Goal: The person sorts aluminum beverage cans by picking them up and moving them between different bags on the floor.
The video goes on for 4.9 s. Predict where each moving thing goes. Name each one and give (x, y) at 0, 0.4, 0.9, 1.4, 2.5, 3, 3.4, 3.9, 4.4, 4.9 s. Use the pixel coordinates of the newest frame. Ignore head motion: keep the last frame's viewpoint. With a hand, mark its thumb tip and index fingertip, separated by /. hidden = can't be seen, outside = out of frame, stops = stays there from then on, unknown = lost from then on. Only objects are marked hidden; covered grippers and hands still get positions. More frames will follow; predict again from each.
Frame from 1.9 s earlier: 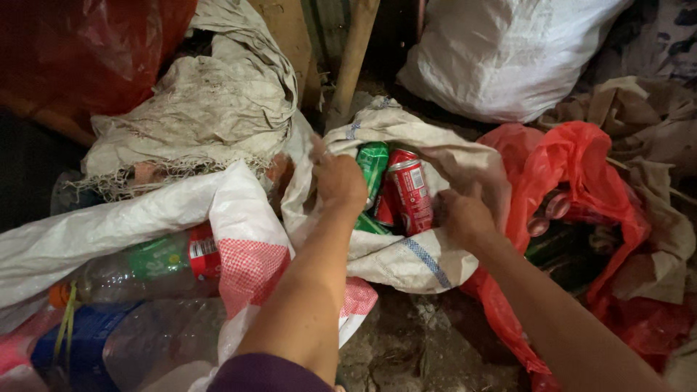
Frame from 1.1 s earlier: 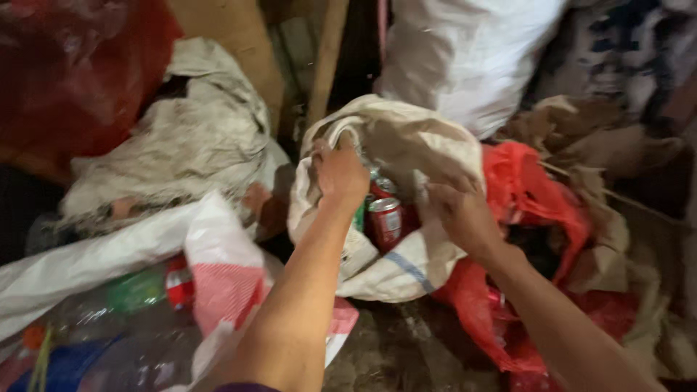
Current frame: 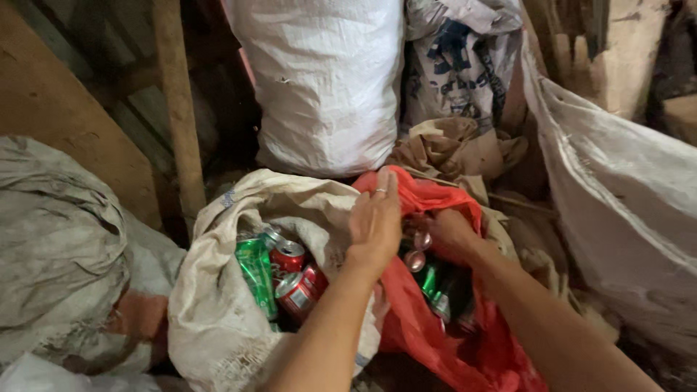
red plastic bag: (441, 278) (429, 269) (420, 279) (430, 291) (436, 317) (439, 324) stops
green Sprite can: hidden hidden hidden hidden (448, 294) (470, 269) (337, 210) (296, 251) (307, 249) (324, 268)
green Sprite can: hidden hidden hidden (446, 336) (446, 336) (446, 336) (446, 336) (446, 336) (444, 337) (455, 277)
left hand: (388, 209)/(388, 176) (386, 210)/(383, 159) (392, 234)/(406, 175) (398, 241)/(429, 197) (425, 250)/(436, 227) (430, 254)/(461, 218) (324, 233)/(334, 210) (292, 259)/(300, 225) (325, 235)/(323, 223) (454, 273)/(453, 196)
right hand: (414, 223)/(417, 221) (407, 271)/(401, 252) (439, 266)/(445, 243) (449, 288)/(438, 277) (440, 286)/(443, 272) (478, 256)/(473, 235) (449, 240)/(448, 257) (452, 338)/(445, 302) (455, 344)/(457, 304) (468, 243)/(464, 237)

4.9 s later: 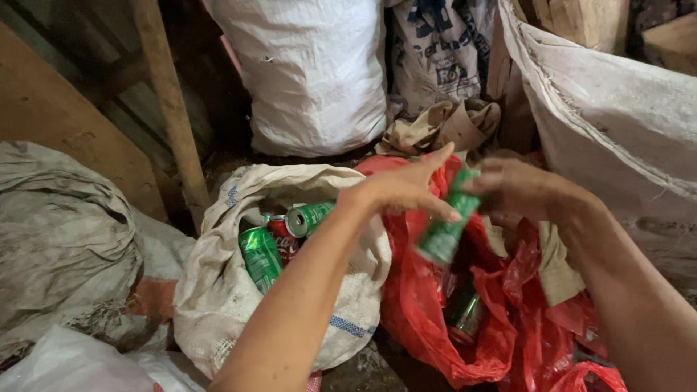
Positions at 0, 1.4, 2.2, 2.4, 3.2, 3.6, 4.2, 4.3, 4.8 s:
red plastic bag: (449, 278) (449, 278) (451, 278) (456, 277) (428, 278) stops
green Sprite can: (451, 218) (316, 226) (333, 237) stops
red Coca-Cola can: hidden hidden (450, 286) (453, 302) (319, 196) (263, 222) (243, 238) stops
green Sprite can: hidden (435, 248) (435, 248) (435, 248) (438, 244) (445, 246) (460, 250) (459, 241) (359, 200)
green Sprite can: (466, 314) (466, 314) (466, 314) (466, 314) (466, 314) (466, 314) (466, 314) (466, 314) (465, 297)
left hand: (451, 217)/(445, 148) (341, 213)/(342, 199) (445, 211)/(443, 182) (446, 215)/(445, 178) (326, 206)/(344, 168) (315, 201)/(310, 169) (418, 149)/(412, 141) (459, 194)/(450, 155) (376, 212)/(394, 174)
right hand: (463, 189)/(459, 187) (436, 279)/(448, 254) (441, 277)/(456, 254) (446, 266)/(463, 261) (436, 257)/(438, 252) (423, 266)/(439, 234) (455, 218)/(465, 213) (459, 202)/(463, 201) (442, 272)/(443, 271)

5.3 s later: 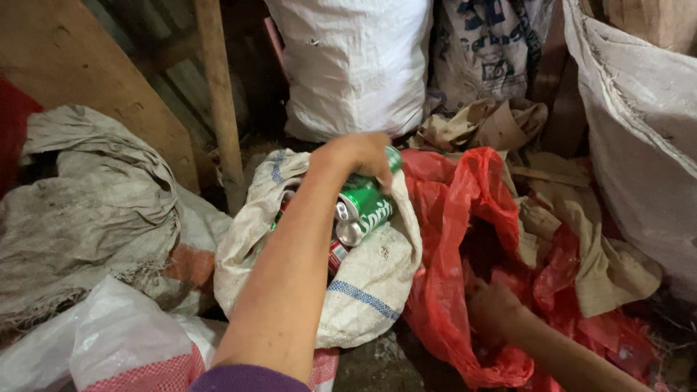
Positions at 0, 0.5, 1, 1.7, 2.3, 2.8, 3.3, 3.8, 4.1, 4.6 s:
white woven sack with blue stripe: (325, 253) (325, 253) (325, 253) (322, 244) (313, 244) (325, 252) stops
red plastic bag: (468, 267) (468, 267) (468, 267) (468, 267) (468, 267) (491, 268) (479, 268) (494, 264) (486, 264) (493, 268)
green Sprite can: (365, 187) (354, 203) (360, 197) (285, 191) (298, 201) stops
green Sprite can: (494, 286) (494, 259) (430, 179) (365, 207) stops
green Sprite can: hidden hidden hidden hidden hidden hidden (562, 238) (562, 238) (562, 238) (530, 252)
left hand: (381, 190)/(380, 163) (367, 185)/(356, 145) (444, 189)/(459, 141) (309, 181)/(289, 158) (456, 179)/(461, 175) (447, 195)/(431, 178) (435, 218)/(425, 199) (458, 166)/(453, 170) (443, 163)/(423, 153) (468, 166)/(450, 138)
right hand: (484, 330)/(470, 298) (461, 236)/(477, 225) (471, 146)/(459, 172) (415, 230)/(405, 209) (424, 240)/(417, 222) (492, 248)/(494, 223) (512, 224)/(535, 194) (525, 227)/(523, 213) (505, 233)/(505, 227) (471, 255)/(470, 227)

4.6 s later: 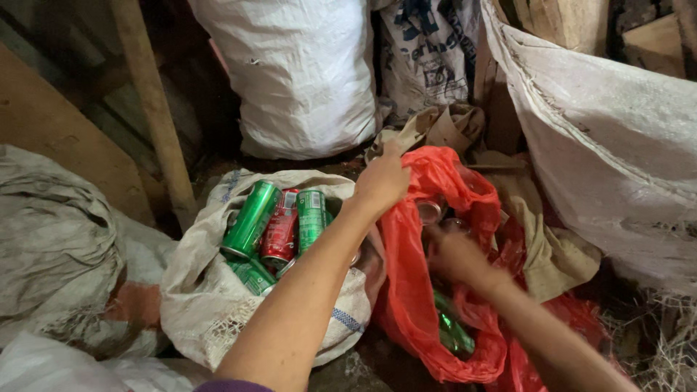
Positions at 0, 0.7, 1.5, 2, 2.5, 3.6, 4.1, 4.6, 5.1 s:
white woven sack with blue stripe: (267, 272) (267, 272) (267, 272) (267, 272) (267, 272) (251, 261) (253, 267) (270, 263) (270, 263)
red plastic bag: (444, 267) (434, 270) (434, 270) (434, 270) (434, 270) (434, 270) (434, 270) (434, 270) (423, 274)
green Sprite can: (436, 256) (458, 176) (287, 235) (289, 245) (292, 259) hidden hidden hidden hidden
green Sprite can: (449, 321) (449, 321) (443, 304) (464, 242) (305, 205) (304, 225) (309, 237) (284, 231) (284, 231)
green Sprite can: hidden hidden (447, 339) (447, 339) (447, 339) (447, 339) (447, 339) (447, 339) (418, 307)
left hand: (409, 169)/(391, 143) (465, 185)/(457, 162) (306, 215)/(284, 171) (310, 220)/(290, 167) (316, 173)/(312, 157) (315, 212)/(307, 177) (310, 227)/(306, 182) (394, 134)/(398, 129) (400, 236)/(402, 229)
right hand: (424, 255)/(422, 228) (483, 189)/(467, 205) (413, 291)/(411, 270) (427, 211)/(437, 196) (318, 173)/(332, 162) (369, 161)/(358, 156) (365, 172)/(357, 170) (461, 188)/(456, 192) (429, 339)/(422, 288)

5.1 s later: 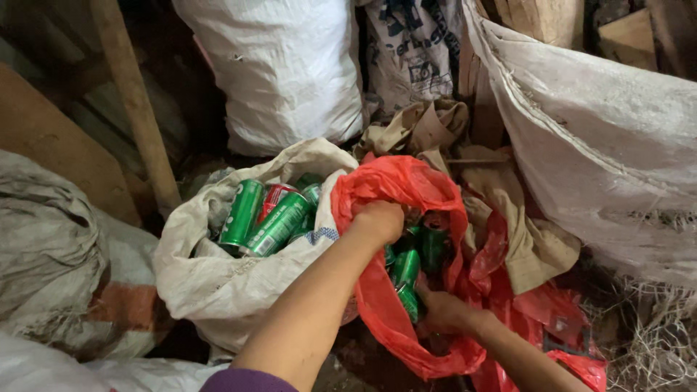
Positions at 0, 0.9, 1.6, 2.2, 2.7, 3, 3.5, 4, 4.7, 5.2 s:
red plastic bag: (412, 267) (424, 263) (424, 263) (429, 267) (420, 255) (420, 255) (420, 255) (420, 255) (425, 264) (417, 255)
green Sprite can: (407, 299) (304, 164) (256, 220) stops
green Sprite can: (405, 268) (405, 268) (411, 259) (412, 230) (370, 101) (265, 172) (250, 196) (244, 188) stops
red drink can with colorful label: hidden hidden hidden hidden hidden hidden hidden hidden (428, 202) (310, 101)
left hand: (389, 230)/(391, 223) (339, 140)/(332, 118) (344, 151)/(336, 136) (398, 216)/(416, 181) (382, 139)/(367, 108) (285, 189)/(269, 125) (279, 185)/(266, 167) (387, 220)/(400, 191) (391, 224)/(404, 179) (346, 124)/(322, 110)
right hand: (419, 330)/(412, 281) (415, 207)/(409, 210) (398, 290)/(395, 270) (429, 223)/(427, 219) (446, 171)/(432, 186) (412, 218)/(416, 201) (406, 243)/(400, 216) (410, 258)/(399, 234) (430, 195)/(423, 196) (428, 207)/(419, 206)

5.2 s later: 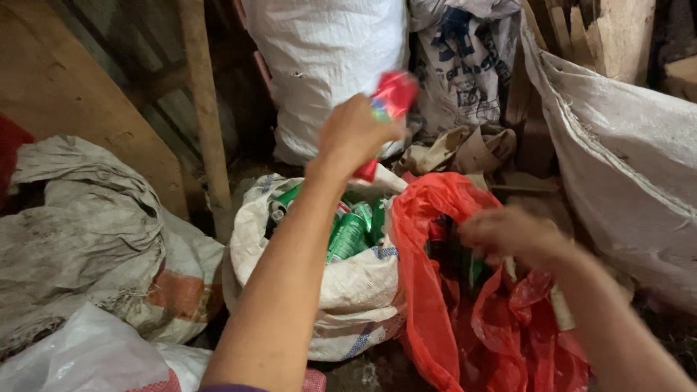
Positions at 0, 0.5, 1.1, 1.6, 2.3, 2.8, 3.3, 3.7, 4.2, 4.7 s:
red plastic bag: (460, 278) (460, 278) (460, 278) (460, 278) (460, 278) (456, 259) (463, 259) (441, 251) stops
red drink can with colorful label: (383, 122) (371, 228) stops
green Sprite can: (474, 265) (462, 256) (468, 245) (337, 170) (353, 200) stops
green Sprite can: hidden hidden hidden hidden (454, 241) (457, 246) (473, 268) (424, 165) (325, 221) (328, 206)
left hand: (402, 144)/(379, 129) (377, 208)/(366, 202) (467, 207)/(460, 155) (356, 163)/(344, 142) (423, 207)/(429, 193) (426, 224)/(411, 212) (433, 238)/(425, 200) (426, 197)/(433, 173) (336, 215)/(327, 186) (296, 182)/(294, 178)
right hand: (472, 230)/(461, 228) (469, 271)/(469, 245) (483, 204)/(490, 202) (460, 229)/(457, 236) (466, 238)/(471, 233) (454, 238)/(461, 234) (456, 241)/(463, 220) (465, 140)/(464, 144) (398, 232)/(389, 213) (399, 231)/(395, 220)

